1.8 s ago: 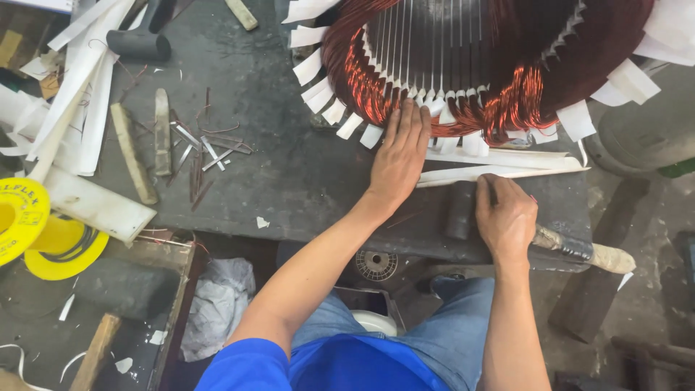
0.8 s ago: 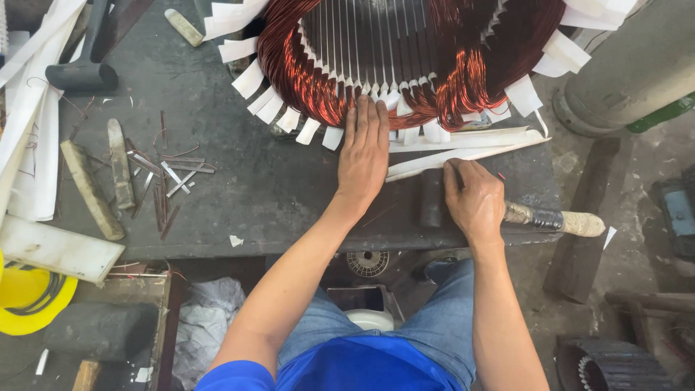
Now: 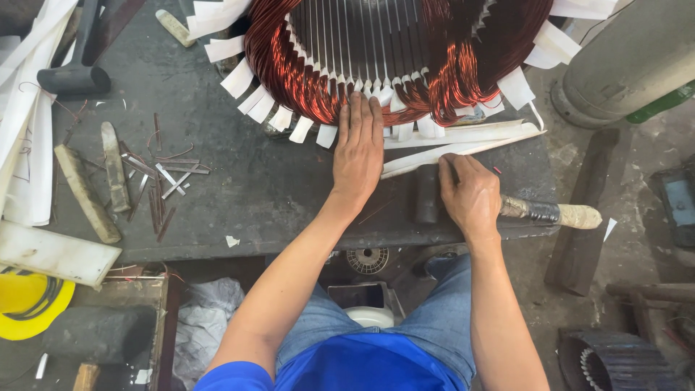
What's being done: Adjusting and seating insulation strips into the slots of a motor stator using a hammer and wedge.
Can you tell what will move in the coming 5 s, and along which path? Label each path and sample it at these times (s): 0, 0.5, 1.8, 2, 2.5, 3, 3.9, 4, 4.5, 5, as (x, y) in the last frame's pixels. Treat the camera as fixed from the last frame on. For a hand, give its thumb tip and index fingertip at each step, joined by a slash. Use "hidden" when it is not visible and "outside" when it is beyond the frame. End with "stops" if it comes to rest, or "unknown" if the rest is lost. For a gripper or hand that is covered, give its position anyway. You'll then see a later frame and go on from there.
long white insulation strip: (456, 135) (456, 135) (456, 135) (456, 135) (519, 167) (394, 221) (407, 156) (396, 159) (390, 166) (390, 164)
long white insulation strip: (456, 150) (456, 150) (447, 151) (455, 150) (516, 174) (387, 223) (305, 212) stops
left hand: (370, 130)/(373, 99) (371, 131)/(372, 100) (242, 217)/(244, 219) (304, 224)/(304, 224) (310, 229)/(312, 228) (391, 227)/(379, 221) (297, 204)/(298, 190) stops
right hand: (445, 160)/(446, 161) (445, 159)/(447, 161) (477, 154)/(476, 140) (490, 158)/(482, 130) (560, 199)/(581, 196) (397, 283)/(398, 260) (411, 229)/(416, 192) (406, 229)/(407, 195) (396, 234)/(398, 201) (398, 231)/(400, 199)

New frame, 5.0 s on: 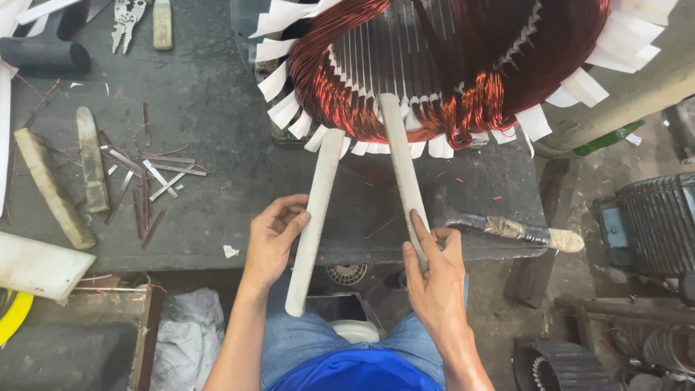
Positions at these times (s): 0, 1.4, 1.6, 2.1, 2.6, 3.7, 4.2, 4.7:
long white insulation strip: (405, 179) (382, 44) (379, 33) (378, 24) (390, 36) stops
long white insulation strip: (314, 222) (311, 226) (310, 224) (307, 226) (349, 186) (355, 169) (360, 151) (346, 150)
left hand: (308, 215)/(312, 201) (303, 218)/(307, 204) (302, 218)/(306, 203) (300, 216)/(303, 201) (347, 152)/(360, 132) (353, 139)/(363, 117) (366, 124)/(364, 106) (366, 79)/(364, 76)
right hand: (411, 246)/(413, 214) (385, 102)/(374, 68) (397, 91)/(372, 40) (394, 80)/(375, 27) (431, 185)/(418, 166) (435, 178)/(428, 168) (383, 133)/(385, 100) (375, 128)/(384, 92)

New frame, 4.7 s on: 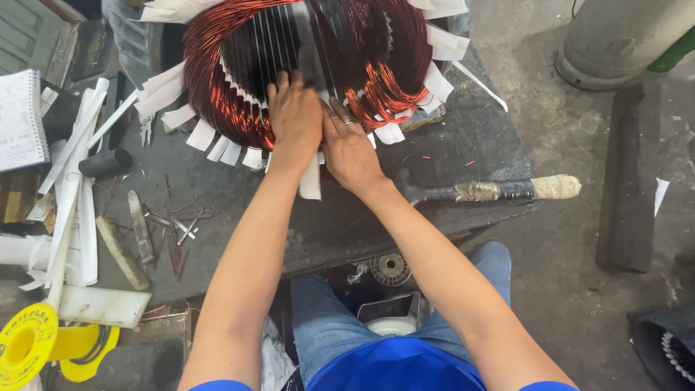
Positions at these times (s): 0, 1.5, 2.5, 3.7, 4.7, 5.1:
long white insulation strip: (312, 163) (330, 124) (313, 165) (320, 196) (323, 166) (315, 136)
left hand: (311, 98)/(312, 95) (298, 47)/(306, 72) (298, 143)/(317, 98) (314, 131)/(321, 125) (297, 114)/(312, 95) (292, 102)/(304, 84)
right hand: (325, 137)/(320, 105) (356, 157)/(348, 144) (326, 238)/(317, 219) (329, 272)/(322, 255) (337, 234)/(331, 212) (322, 200)/(319, 178)

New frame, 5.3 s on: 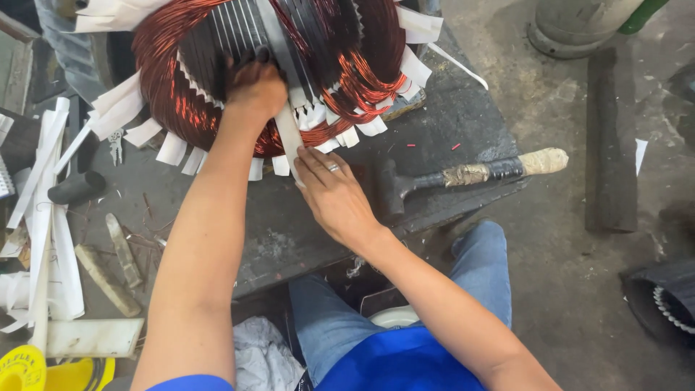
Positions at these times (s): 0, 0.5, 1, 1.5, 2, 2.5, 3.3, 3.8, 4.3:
long white insulation strip: (287, 122) (277, 100) (280, 90) (275, 89) (275, 103) (277, 97) (247, 93) stops
left hand: (275, 81)/(281, 79) (283, 48)/(267, 27) (288, 29)/(270, 14) (283, 25)/(269, 14) (284, 30)/(267, 21) (283, 26)/(266, 9) (296, 97)/(289, 79) (325, 75)/(301, 72) (306, 105)/(287, 93)
right hand: (301, 183)/(297, 161) (305, 151)/(293, 126) (300, 137)/(290, 109) (294, 135)/(282, 107) (300, 121)/(279, 101) (298, 107)/(277, 87) (381, 189)/(368, 181) (371, 155)/(362, 139) (353, 127)/(354, 127)

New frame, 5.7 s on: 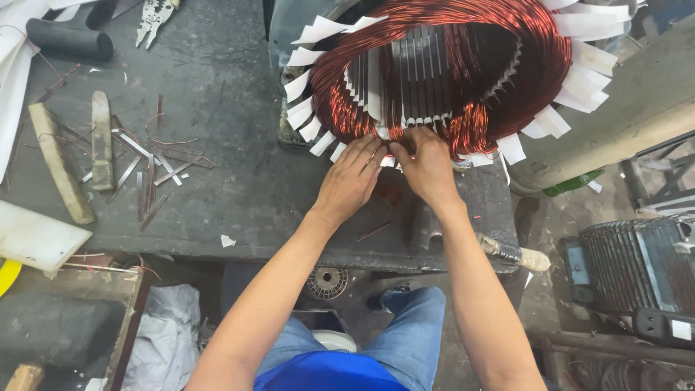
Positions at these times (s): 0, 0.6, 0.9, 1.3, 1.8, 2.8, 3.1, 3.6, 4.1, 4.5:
left hand: (380, 166)/(386, 148) (375, 166)/(382, 151) (373, 166)/(384, 151) (372, 166)/(384, 149) (373, 165)/(383, 152) (372, 167)/(387, 142) (386, 170)/(402, 142) (385, 158)/(397, 139) (382, 163)/(393, 141) (379, 165)/(392, 141)
right hand: (394, 144)/(401, 137) (389, 145)/(400, 137) (398, 133)/(405, 127) (399, 135)/(407, 126) (389, 104)/(407, 95) (405, 131)/(398, 121) (411, 150)/(408, 145) (396, 159)/(391, 148) (407, 162)/(396, 148) (420, 153)/(398, 142)

